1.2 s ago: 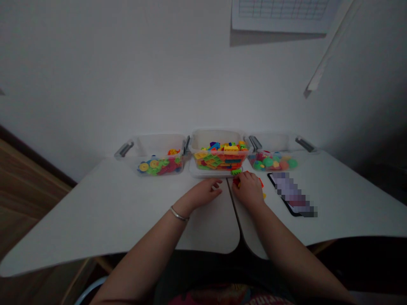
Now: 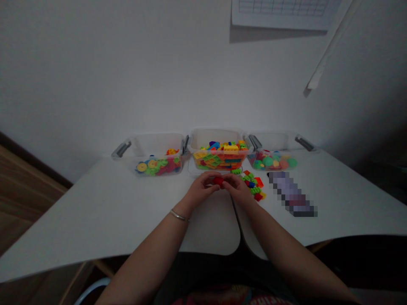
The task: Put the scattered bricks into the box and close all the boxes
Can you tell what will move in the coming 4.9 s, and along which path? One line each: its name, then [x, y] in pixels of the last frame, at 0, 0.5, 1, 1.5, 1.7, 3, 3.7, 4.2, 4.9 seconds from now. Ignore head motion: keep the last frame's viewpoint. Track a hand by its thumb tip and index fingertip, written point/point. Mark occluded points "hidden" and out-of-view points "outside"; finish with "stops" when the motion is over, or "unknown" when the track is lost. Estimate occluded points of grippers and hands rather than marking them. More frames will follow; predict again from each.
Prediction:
red brick: [220, 181] [223, 182] [239, 156] [236, 150] [232, 150] stops
red brick: [216, 180] [212, 183] [202, 178] [203, 177] [201, 177] [213, 183] [239, 148] [237, 149] [235, 148]
left hand: [219, 187]/[221, 177] [219, 188]/[221, 182] [211, 178]/[208, 171] [210, 177]/[209, 176] [211, 177]/[203, 176] [214, 190]/[214, 182] [211, 186]/[212, 182] stops
right hand: [221, 183]/[222, 179] [218, 186]/[221, 181] [239, 157]/[240, 151] [238, 149]/[234, 152] [237, 152]/[233, 150] [215, 184]/[217, 180] [240, 147]/[239, 146] [238, 153]/[233, 151] [241, 170]/[241, 165]

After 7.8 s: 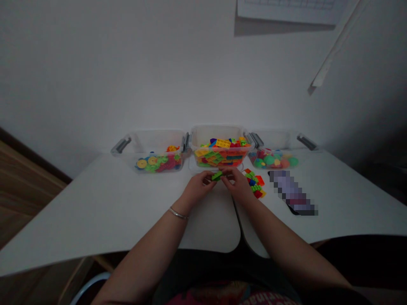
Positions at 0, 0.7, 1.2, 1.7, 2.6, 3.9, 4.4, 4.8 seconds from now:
long green brick: [217, 175] [220, 143] [216, 144] stops
small red square brick: [236, 190] [236, 190] [236, 190] [236, 190] [235, 183] [239, 140] hidden hidden
right hand: [221, 177]/[221, 174] [227, 147]/[226, 147] [224, 157]/[220, 147] [245, 161]/[241, 157] [235, 185]/[233, 183] [241, 159]/[237, 143] [245, 174]/[241, 168] [241, 183]/[242, 176]

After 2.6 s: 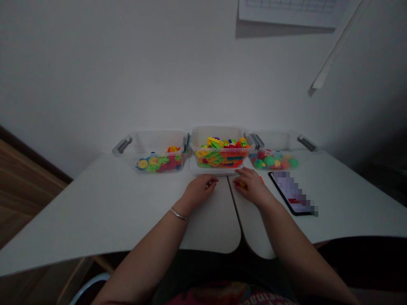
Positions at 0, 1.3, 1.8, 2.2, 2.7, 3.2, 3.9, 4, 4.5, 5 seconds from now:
small red square brick: [237, 184] [240, 141] hidden hidden hidden hidden hidden hidden hidden hidden
yellow brick: [242, 184] [242, 184] [242, 184] [243, 182] [242, 178] [240, 178] [225, 180] [224, 180] [223, 180] [219, 182]
left hand: [215, 184]/[217, 181] [212, 185]/[217, 183] [213, 185]/[218, 183] [214, 185]/[218, 183] [214, 185]/[218, 184] [215, 185]/[219, 184] [222, 187]/[222, 175] [220, 185]/[222, 178] stops
right hand: [237, 186]/[234, 183] [243, 159]/[238, 144] [246, 175]/[243, 168] [242, 183]/[243, 177] [241, 181]/[240, 176] [244, 177]/[239, 174] [229, 178]/[225, 174] [226, 178]/[224, 175] [223, 180]/[224, 176] [220, 187]/[217, 177]

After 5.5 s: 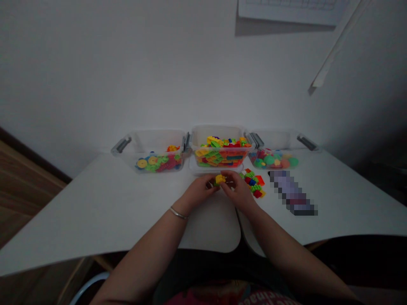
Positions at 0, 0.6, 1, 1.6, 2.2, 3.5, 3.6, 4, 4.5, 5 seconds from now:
yellow brick: [220, 179] [235, 144] [225, 145] stops
small green brick: [214, 182] [213, 182] [212, 181] [213, 179] [216, 181] [235, 143] [232, 145] stops
left hand: [217, 188]/[220, 181] [214, 187]/[215, 181] [214, 186]/[215, 180] [213, 184]/[216, 178] [214, 185]/[218, 178] [211, 182]/[214, 178] stops
right hand: [221, 182]/[222, 174] [238, 149]/[237, 146] [228, 152]/[226, 147] [224, 175]/[223, 166] unknown

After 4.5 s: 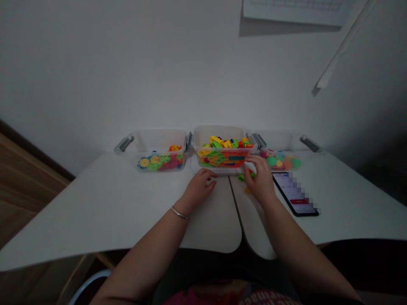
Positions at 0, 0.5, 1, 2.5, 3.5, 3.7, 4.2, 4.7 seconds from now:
small green brick: [242, 178] [243, 177] [241, 180] [236, 143] stops
orange brick: [248, 191] [248, 191] [248, 191] [248, 191] [248, 191] [248, 191] [246, 186] [229, 191]
left hand: [214, 182]/[217, 178] [214, 182]/[218, 179] [214, 182]/[218, 180] [216, 182]/[219, 181] [215, 183]/[218, 181] [215, 183]/[218, 182] [217, 184]/[220, 182] [227, 194]/[225, 191]
right hand: [246, 168]/[244, 160] [244, 178]/[243, 176] [243, 181]/[239, 178] [237, 157]/[236, 147] [249, 183]/[250, 180] [248, 187]/[252, 182] [244, 189]/[244, 184] [226, 194]/[227, 191]

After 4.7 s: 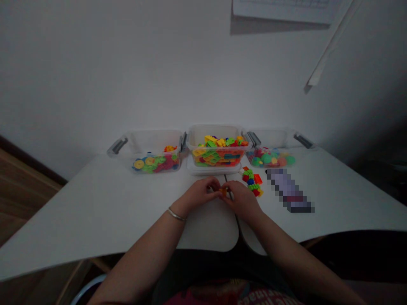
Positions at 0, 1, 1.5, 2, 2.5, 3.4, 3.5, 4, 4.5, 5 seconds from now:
orange brick: [223, 191] [241, 145] [236, 150] hidden hidden hidden hidden hidden hidden hidden
red brick: hidden hidden hidden hidden hidden [231, 180] [226, 185] [221, 190] [230, 162] [225, 150]
left hand: [222, 194]/[220, 191] [212, 184]/[214, 182] [211, 185]/[213, 183] [210, 185]/[212, 183] [211, 185]/[212, 184] [216, 187]/[218, 185] [218, 187]/[219, 184] [223, 192]/[222, 186] [212, 184]/[215, 182] [213, 191]/[217, 189]
right hand: [221, 194]/[222, 191] [242, 147]/[239, 146] [234, 157]/[234, 145] [247, 166]/[248, 160] [244, 180]/[245, 177] [229, 183]/[229, 179] [223, 187]/[225, 183] [216, 193]/[219, 190] [229, 163]/[228, 162] [227, 152]/[224, 149]

